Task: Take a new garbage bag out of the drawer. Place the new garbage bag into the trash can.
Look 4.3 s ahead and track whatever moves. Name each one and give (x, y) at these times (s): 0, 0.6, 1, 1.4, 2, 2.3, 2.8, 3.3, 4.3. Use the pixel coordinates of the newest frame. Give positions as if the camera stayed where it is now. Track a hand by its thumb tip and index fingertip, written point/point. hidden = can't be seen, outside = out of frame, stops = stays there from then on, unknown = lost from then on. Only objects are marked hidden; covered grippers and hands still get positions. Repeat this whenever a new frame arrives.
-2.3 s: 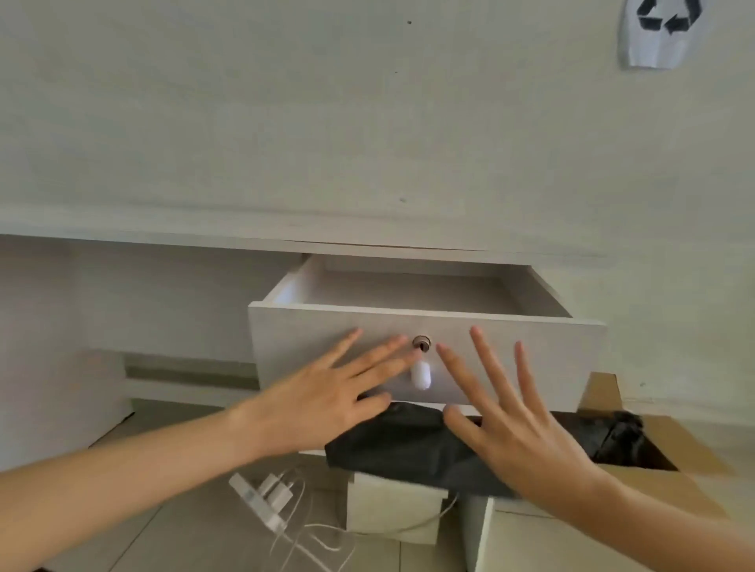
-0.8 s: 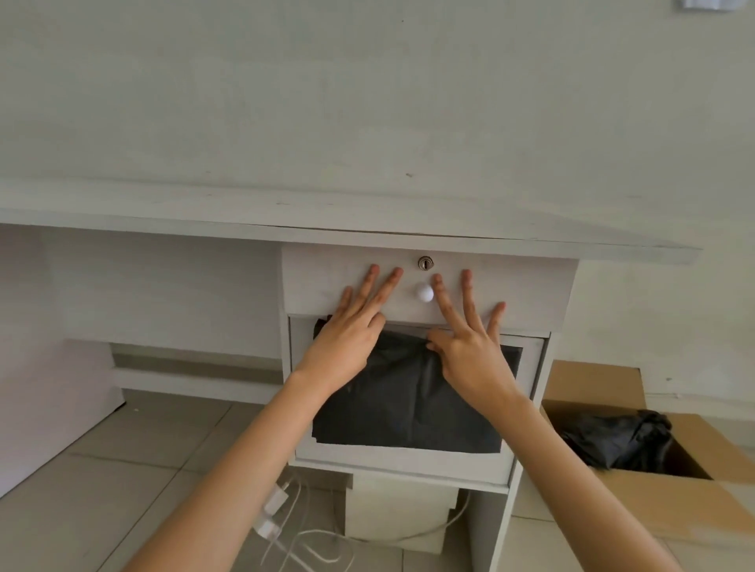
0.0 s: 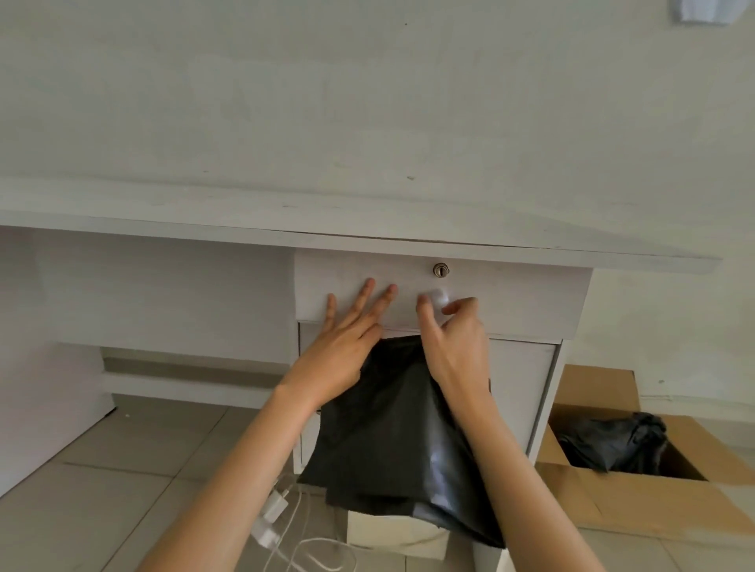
black garbage bag: (399, 434) (404, 411) (406, 460) (463, 445) outside outside outside outside outside
left hand: (362, 341)/(380, 336) (359, 337)/(378, 334) (348, 377)/(363, 376) (339, 320)/(350, 332) outside outside outside outside outside
right hand: (425, 294)/(438, 306) (421, 271)/(433, 295) (376, 310)/(410, 314) (356, 265)/(409, 284) outside outside outside outside outside

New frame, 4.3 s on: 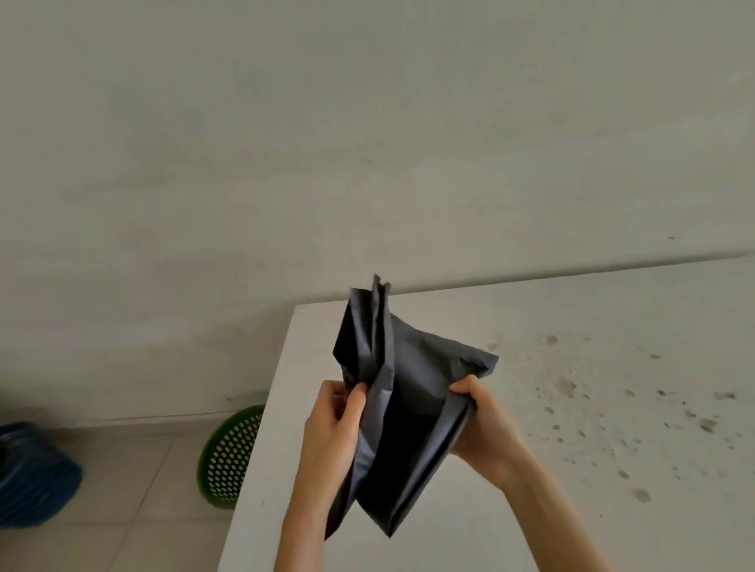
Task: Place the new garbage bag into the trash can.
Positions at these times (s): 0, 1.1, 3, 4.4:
black garbage bag: (403, 401) (17, 495) (70, 382) (52, 394)
left hand: (363, 381)/(369, 388) outside (99, 382)/(109, 370) (53, 338)/(68, 334)
right hand: (443, 391)/(426, 390) (72, 430)/(73, 424) (43, 308)/(43, 333) (118, 331)/(104, 326)

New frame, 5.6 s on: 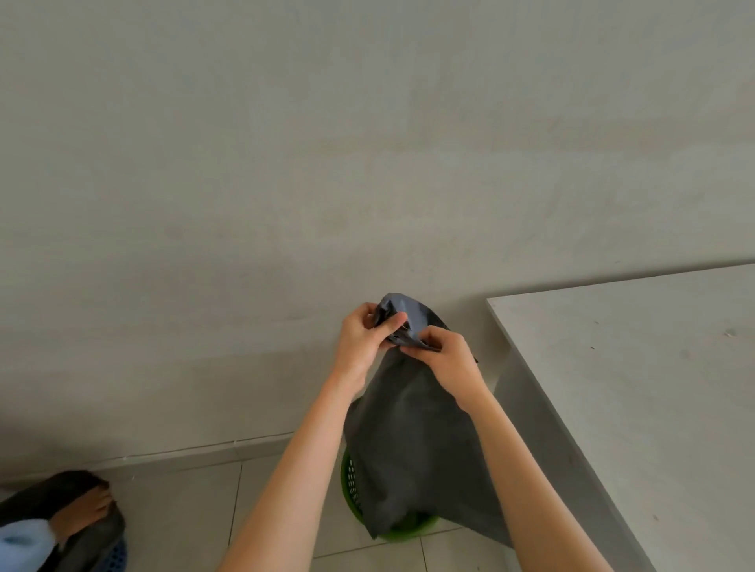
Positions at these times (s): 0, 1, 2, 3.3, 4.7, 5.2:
black garbage bag: (413, 430) (421, 393) (383, 349) (375, 426) (403, 489) (393, 485)
left hand: (403, 313)/(395, 315) (322, 334)/(333, 330) (264, 383)/(269, 367) (277, 469)/(301, 459) (379, 439)/(394, 444) (383, 437)/(393, 437)
right hand: (403, 344)/(407, 346) (428, 299)/(434, 283) (447, 288)/(451, 290) (491, 414)/(485, 409) (422, 464)/(434, 447) unknown

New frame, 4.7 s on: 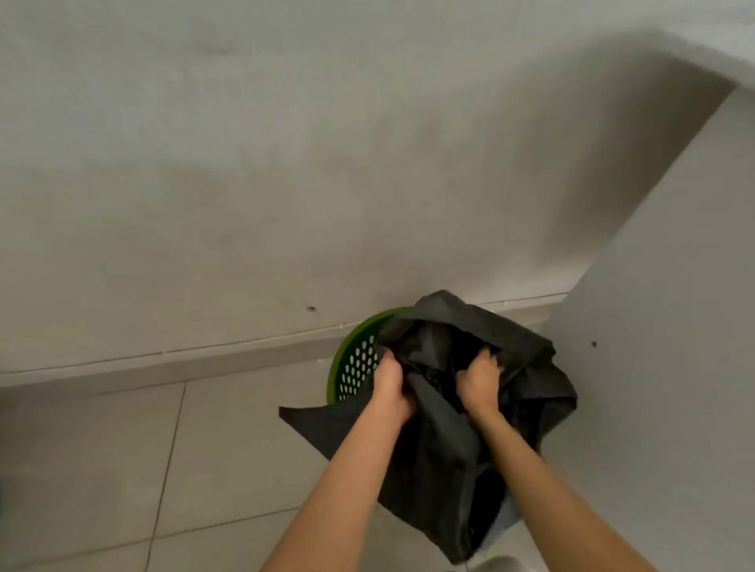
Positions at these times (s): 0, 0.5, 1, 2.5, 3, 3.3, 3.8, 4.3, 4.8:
black garbage bag: (439, 419) (417, 412) (429, 372) (379, 415) (398, 373) (393, 384) (399, 395) (408, 432) (413, 451)
left hand: (398, 335)/(421, 346) (400, 335)/(416, 337) (388, 358)/(383, 349) (322, 376)/(346, 369) (306, 316)/(315, 298) (325, 370)/(333, 379) (362, 443)/(357, 395) (305, 487)/(310, 492) (345, 496)/(335, 480)

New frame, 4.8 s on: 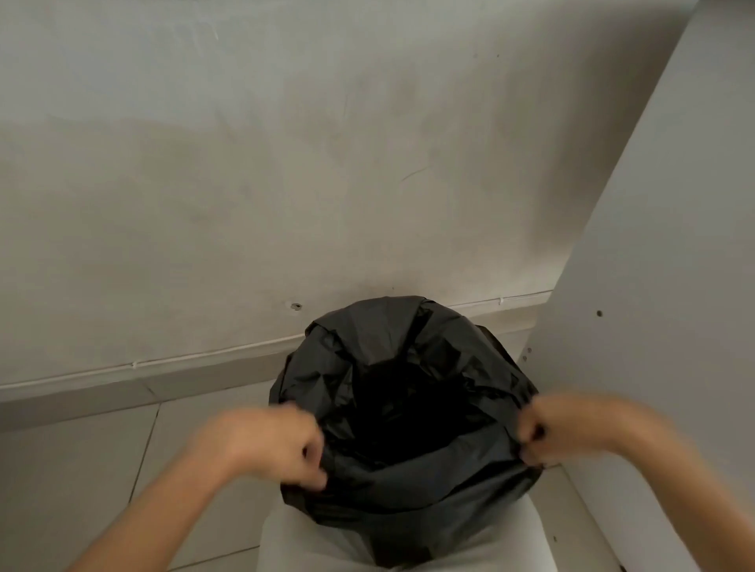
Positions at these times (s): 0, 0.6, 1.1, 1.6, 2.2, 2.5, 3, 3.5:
black garbage bag: (407, 425) (400, 426) (400, 410) (404, 409) (402, 390) (405, 399) (396, 390) (398, 386)
left hand: (328, 478)/(318, 466) (369, 438)/(370, 402) (385, 457)/(380, 431) (384, 430)/(373, 428) (371, 312)/(374, 322) (285, 399)/(298, 415) (394, 490)/(373, 422) (407, 471)/(371, 422)
right hand: (512, 444)/(525, 451) (437, 432)/(426, 384) (407, 435)/(408, 405) (405, 437)/(408, 413) (398, 334)/(397, 314) (468, 362)/(516, 337) (465, 415)/(491, 404) (474, 395)/(526, 394)

